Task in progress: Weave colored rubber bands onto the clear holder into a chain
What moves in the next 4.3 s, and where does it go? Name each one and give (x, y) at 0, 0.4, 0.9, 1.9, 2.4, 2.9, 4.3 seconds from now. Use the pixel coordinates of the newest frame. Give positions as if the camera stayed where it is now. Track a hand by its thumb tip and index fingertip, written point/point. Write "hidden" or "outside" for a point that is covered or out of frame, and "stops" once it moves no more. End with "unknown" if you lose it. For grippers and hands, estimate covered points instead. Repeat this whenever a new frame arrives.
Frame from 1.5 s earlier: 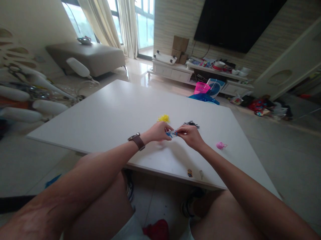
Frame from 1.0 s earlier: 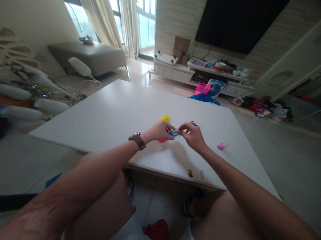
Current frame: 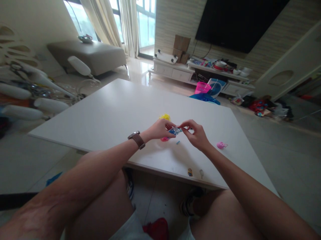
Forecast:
clear plastic bottle: (171, 133) (171, 135) (171, 134) (163, 119) (162, 118) (161, 118) (162, 126)
bunch of blue rubber bands: (174, 131) (174, 134) (173, 133) (163, 118) (162, 117) (162, 117) (163, 124)
left hand: (175, 136)/(178, 131) (176, 138)/(179, 132) (176, 136)/(177, 133) (166, 121)/(166, 114) (165, 120)/(165, 114) (165, 120)/(165, 113) (165, 129)/(167, 122)
right hand: (182, 128)/(180, 128) (181, 127)/(182, 126) (179, 131)/(177, 127) (177, 132)/(176, 132) (168, 132)/(167, 132) (164, 137)/(161, 136) (171, 120)/(171, 120)

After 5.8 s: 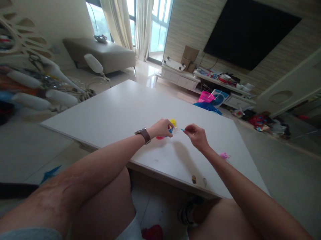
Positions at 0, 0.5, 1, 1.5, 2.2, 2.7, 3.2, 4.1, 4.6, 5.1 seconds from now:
clear plastic bottle: (169, 132) (177, 137) (178, 140) (179, 135) (174, 134) (178, 140) (178, 141) (179, 139) (182, 138) (182, 139)
bunch of blue rubber bands: (170, 131) (178, 136) (179, 135) (180, 133) (174, 133) (178, 140) (178, 139) (178, 138) hidden hidden
bunch of black rubber bands: (200, 133) (200, 133) (200, 133) (200, 133) (200, 131) (195, 137) (193, 139) (194, 137) (196, 136) (193, 137)
left hand: (172, 136)/(174, 130) (180, 140)/(182, 136) (185, 144)/(180, 141) (182, 138)/(184, 132) (177, 137)/(178, 132) (181, 144)/(181, 142) (181, 143)/(183, 142) (183, 143)/(186, 139) (186, 142)/(189, 137) (187, 142)/(188, 139)
right hand: (182, 131)/(184, 131) (186, 133)/(184, 133) (180, 143)/(180, 137) (202, 132)/(201, 127) (201, 134)/(197, 132) (190, 139)/(186, 138) (188, 139)/(185, 139) (189, 137)/(188, 137) (192, 135)/(191, 134) (191, 137)/(187, 139)

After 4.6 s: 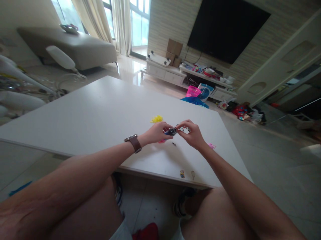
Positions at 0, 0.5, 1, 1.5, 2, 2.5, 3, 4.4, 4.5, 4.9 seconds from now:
bunch of black rubber bands: (172, 131) (171, 133) (167, 129) (166, 134) (169, 127) (166, 125) (165, 132) (171, 133) (172, 132) (168, 127)
left hand: (172, 138)/(175, 133) (173, 138)/(174, 135) (168, 135)/(169, 129) (167, 138)/(171, 133) (170, 133)/(170, 128) (168, 132)/(168, 127) (167, 137)/(170, 133) (173, 138)/(172, 137) (173, 138)/(175, 134) (169, 133)/(170, 128)
right hand: (177, 130)/(176, 129) (176, 133)/(173, 135) (174, 144)/(175, 145) (174, 133)/(174, 134) (183, 133)/(183, 123) (181, 128)/(180, 128) (178, 130)/(177, 130) (172, 135)/(171, 131) (176, 132)/(174, 128) (180, 128)/(180, 124)

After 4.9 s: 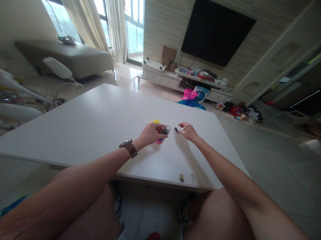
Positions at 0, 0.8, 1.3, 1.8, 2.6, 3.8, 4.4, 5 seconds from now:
right hand: (178, 131)/(178, 127) (174, 128)/(174, 127) (171, 133)/(170, 134) (174, 132)/(172, 129) (191, 125)/(190, 123) (187, 129)/(188, 129) (168, 134)/(169, 134) (173, 129)/(172, 132)

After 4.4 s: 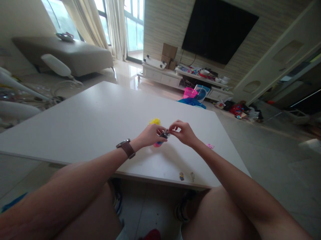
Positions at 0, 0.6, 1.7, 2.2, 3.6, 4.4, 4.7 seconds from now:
clear plastic bottle: (162, 137) (163, 136) (159, 132) (156, 131) (159, 133) (138, 121) (141, 124)
bunch of blue rubber bands: (160, 142) (160, 142) hidden hidden hidden (136, 125) (138, 129)
bunch of black rubber bands: (164, 135) (164, 134) (161, 130) (158, 128) (160, 132) (139, 118) (143, 122)
left hand: (166, 140)/(167, 136) (166, 140)/(168, 135) (163, 135)/(162, 130) (160, 133)/(160, 128) (165, 138)/(166, 134) (142, 122)/(142, 116) (145, 127)/(145, 119)
right hand: (168, 132)/(169, 132) (173, 128)/(172, 131) (183, 129)/(183, 130) (169, 142)/(168, 142) (165, 134)/(161, 137) (158, 127)/(156, 122) (158, 124)/(156, 123)

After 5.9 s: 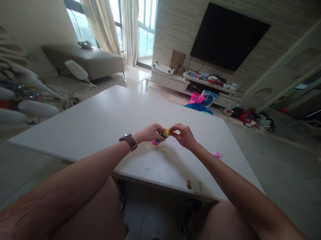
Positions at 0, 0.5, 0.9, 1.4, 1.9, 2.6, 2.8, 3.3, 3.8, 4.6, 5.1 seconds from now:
clear plastic bottle: (160, 137) (160, 139) (164, 136) (163, 136) (163, 135) (154, 125) (151, 126) (153, 134) (157, 135) stops
bunch of blue rubber bands: (158, 141) (158, 142) (162, 140) (161, 140) (161, 139) (152, 129) (149, 129) (149, 137) (154, 139) stops
bunch of yellow rubber bands: (168, 132) (163, 135) (168, 131) (167, 132) (166, 131) (156, 120) (155, 122) (157, 131) (160, 131) stops
left hand: (165, 140)/(165, 139) (165, 140)/(164, 139) (169, 138)/(169, 136) (168, 137)/(168, 135) (168, 136)/(169, 133) (158, 125)/(159, 120) (156, 127)/(157, 121) (157, 137)/(160, 131) (161, 136)/(163, 134) stops
right hand: (169, 132)/(169, 133) (164, 141)/(162, 135) (172, 132)/(169, 129) (172, 130)/(170, 130) (170, 131)/(167, 126) (162, 148)/(159, 137) (161, 143)/(159, 144) (163, 130)/(162, 131) (165, 130)/(161, 130) (164, 128)/(166, 130) (167, 131)/(167, 131)

